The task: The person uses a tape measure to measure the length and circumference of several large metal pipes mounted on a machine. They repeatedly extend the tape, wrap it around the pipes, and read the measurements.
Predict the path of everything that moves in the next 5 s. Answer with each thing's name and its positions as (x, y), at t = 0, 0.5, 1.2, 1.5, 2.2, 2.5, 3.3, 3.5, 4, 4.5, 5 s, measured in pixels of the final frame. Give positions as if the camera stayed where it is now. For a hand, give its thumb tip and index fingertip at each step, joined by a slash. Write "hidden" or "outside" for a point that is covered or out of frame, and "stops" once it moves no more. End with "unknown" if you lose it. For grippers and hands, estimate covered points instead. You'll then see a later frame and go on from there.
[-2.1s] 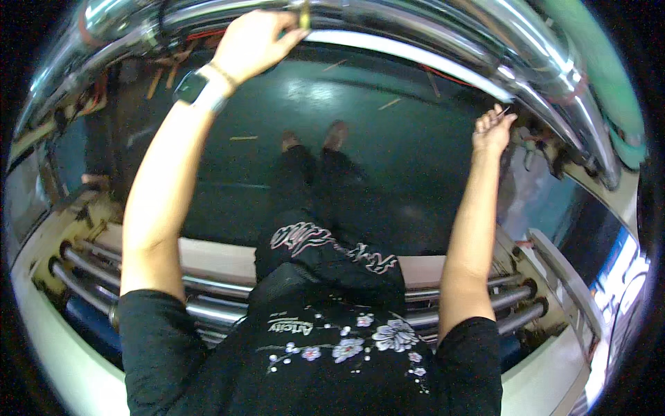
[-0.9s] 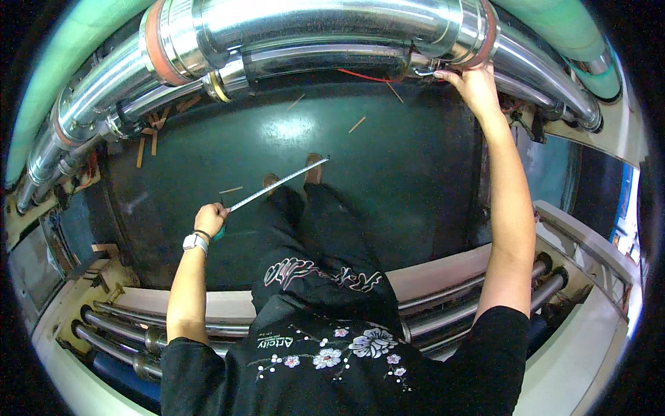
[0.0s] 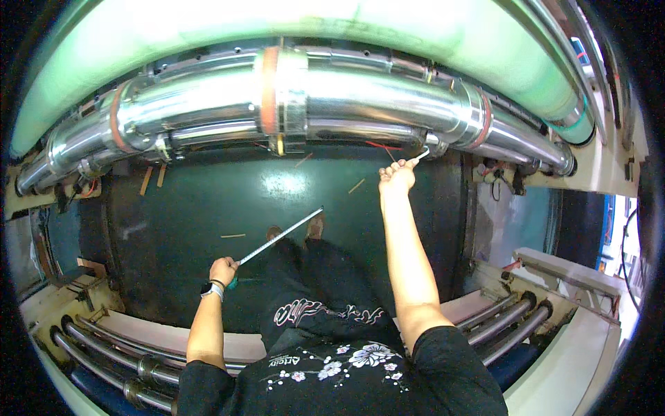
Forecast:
green tape measure: (232, 280) (215, 280) (205, 290) (219, 281) (259, 281) (239, 277) (307, 294) (326, 287) (312, 275) (295, 284) (306, 281)
metal hex key: (420, 156) (418, 153) (478, 146) (482, 88) (466, 78) (459, 74) (445, 68) (455, 76) (466, 133) (467, 125) (468, 124)
left hand: (238, 263)/(233, 268) (223, 260)/(218, 265) (216, 272)/(212, 276) (227, 262)/(223, 267) (264, 260)/(259, 266) (245, 256)/(240, 261) (318, 274)/(308, 277) (340, 278)/(329, 273) (328, 268)/(308, 256) (308, 276)/(293, 257) (317, 268)/(300, 249)
right hand: (418, 158)/(400, 163) (415, 155)/(396, 157) (469, 155)/(462, 156) (487, 94)/(484, 93) (475, 81)/(471, 79) (462, 77)/(467, 84) (456, 65)/(455, 67) (466, 77)/(469, 81) (472, 136)/(478, 137) (475, 130)/(483, 128) (474, 129)/(480, 126)

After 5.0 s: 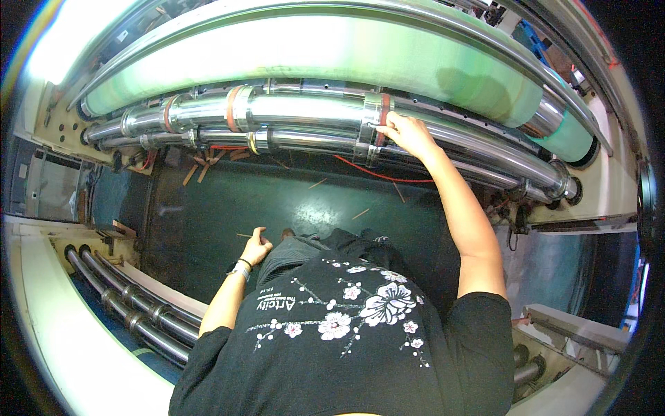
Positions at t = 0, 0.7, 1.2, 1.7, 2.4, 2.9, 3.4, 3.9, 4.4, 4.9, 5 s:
left hand: (271, 244)/(265, 228) (362, 136)/(367, 96) (369, 137)/(376, 94) stops
right hand: (380, 129)/(394, 128) (381, 130)/(394, 127) (382, 132)/(395, 128) (381, 129)/(397, 121) (381, 122)/(392, 107) (381, 125)/(398, 113) (381, 133)/(397, 137) (379, 133)/(393, 138) (379, 136)/(393, 137) (378, 136)/(393, 145) (380, 137)/(393, 146)

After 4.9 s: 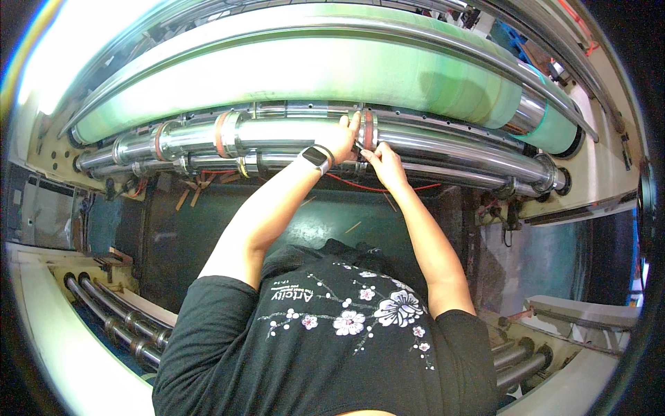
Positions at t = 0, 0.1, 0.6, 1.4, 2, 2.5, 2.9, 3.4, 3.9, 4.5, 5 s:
metal hex key: (363, 150) (364, 149) (367, 146) (365, 142) (368, 137) (368, 135) (367, 144) (364, 154) (365, 150) (361, 160) (357, 156)
left hand: (352, 155)/(357, 111) (352, 154)/(358, 111) (349, 153)/(359, 113) (310, 164)/(319, 130) (357, 154)/(358, 111) stops
right hand: (365, 152)/(380, 159) (367, 153)/(380, 161) (376, 153)/(381, 159) (370, 153)/(370, 162) (374, 134)/(386, 139) (371, 134)/(382, 132) (372, 145)/(377, 149) (369, 161)/(369, 166) (372, 155)/(376, 160) (363, 167)/(358, 176) (360, 162)/(354, 174)

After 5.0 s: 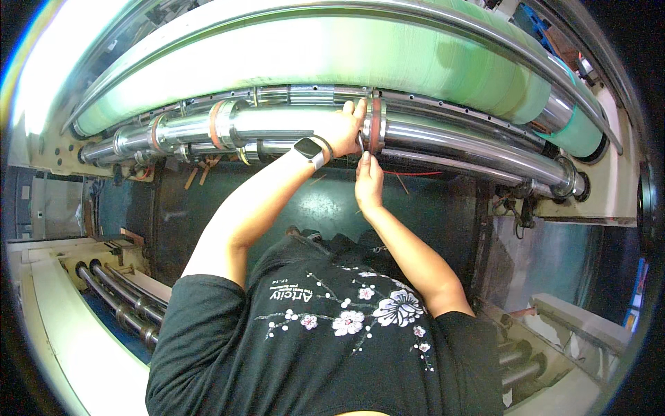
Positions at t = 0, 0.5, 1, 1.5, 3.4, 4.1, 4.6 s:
metal hex key: (363, 147) (368, 145) (364, 170) (385, 160) (202, 165) stops
steel shaft collar with red ring: (372, 123) (373, 122) (372, 124) (371, 124) (300, 124) stops
left hand: (359, 145)/(362, 99) (356, 146)/(362, 100) (357, 148)/(361, 101) (359, 146)/(362, 102) (167, 245)/(166, 241) (160, 247)/(159, 241) (162, 247)/(161, 241)
right hand: (366, 154)/(359, 166) (373, 151)/(375, 166) (366, 181)/(371, 189) (381, 169)/(383, 177) (203, 173)/(205, 172) (204, 170)/(206, 171) (207, 168)/(209, 174)

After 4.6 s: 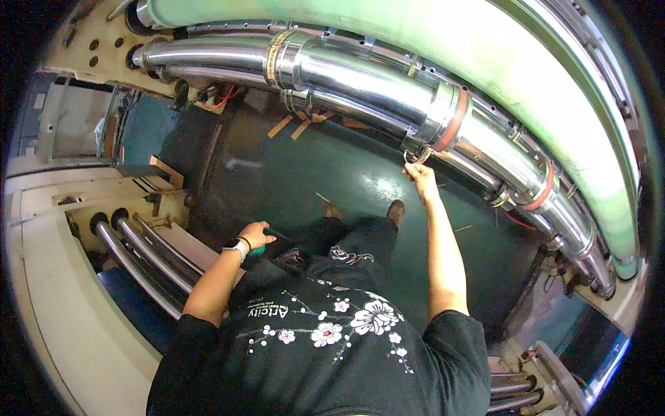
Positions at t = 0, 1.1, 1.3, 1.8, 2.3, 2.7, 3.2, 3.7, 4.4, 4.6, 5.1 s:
green tape measure: (257, 249) (261, 225) (259, 230) (263, 227) (263, 225) (267, 216) (275, 217) (271, 240) (283, 207) (286, 210) (272, 219)
metal hex key: (406, 159) (408, 163) (446, 150) (479, 103) (480, 95) (469, 90) (469, 91) (470, 91) (433, 150) (434, 148) (427, 154)
left hand: (274, 239)/(267, 225) (277, 216)/(271, 203) (275, 222)/(270, 210) (275, 220)/(269, 209) (274, 217)/(268, 209) (279, 207)/(272, 200) (289, 209)/(281, 199) (280, 232)/(273, 226) (298, 194)/(290, 187) (302, 198)/(293, 190) (286, 205)/(277, 201)
right hand: (407, 165)/(405, 173) (422, 166)/(429, 165) (451, 152)/(453, 155) (483, 102)/(485, 112) (487, 101)/(493, 109) (474, 101)/(484, 114) (455, 91)/(462, 94) (471, 92)/(482, 98) (438, 155)/(449, 157) (447, 154)/(453, 154) (441, 158)/(448, 144)

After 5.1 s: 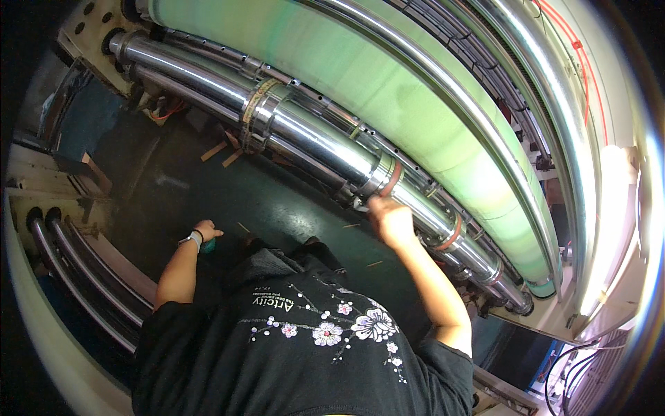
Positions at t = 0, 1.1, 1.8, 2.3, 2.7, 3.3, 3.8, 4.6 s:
green tape measure: (208, 245) (196, 239) (184, 234) (189, 240) (204, 231) (218, 232) (277, 249) (273, 187)
metal hex key: (362, 207) (368, 225) (339, 193) (326, 189) (328, 190) (326, 188) (309, 240) (419, 257)
steel shaft collar with red ring: (384, 178) (354, 161) stops
left hand: (223, 234)/(213, 228) (216, 232)/(210, 220) (204, 228)/(199, 215) (212, 232)/(208, 218) (228, 228)/(227, 210) (244, 230)/(243, 212) (302, 259)/(317, 219) (298, 189)/(294, 185)
right hand: (372, 211)/(380, 201) (370, 216)/(357, 216) (338, 193)/(330, 192) (326, 189)/(319, 187) (329, 190)/(319, 186) (327, 189)/(317, 189) (295, 247)/(296, 239) (415, 251)/(414, 251)

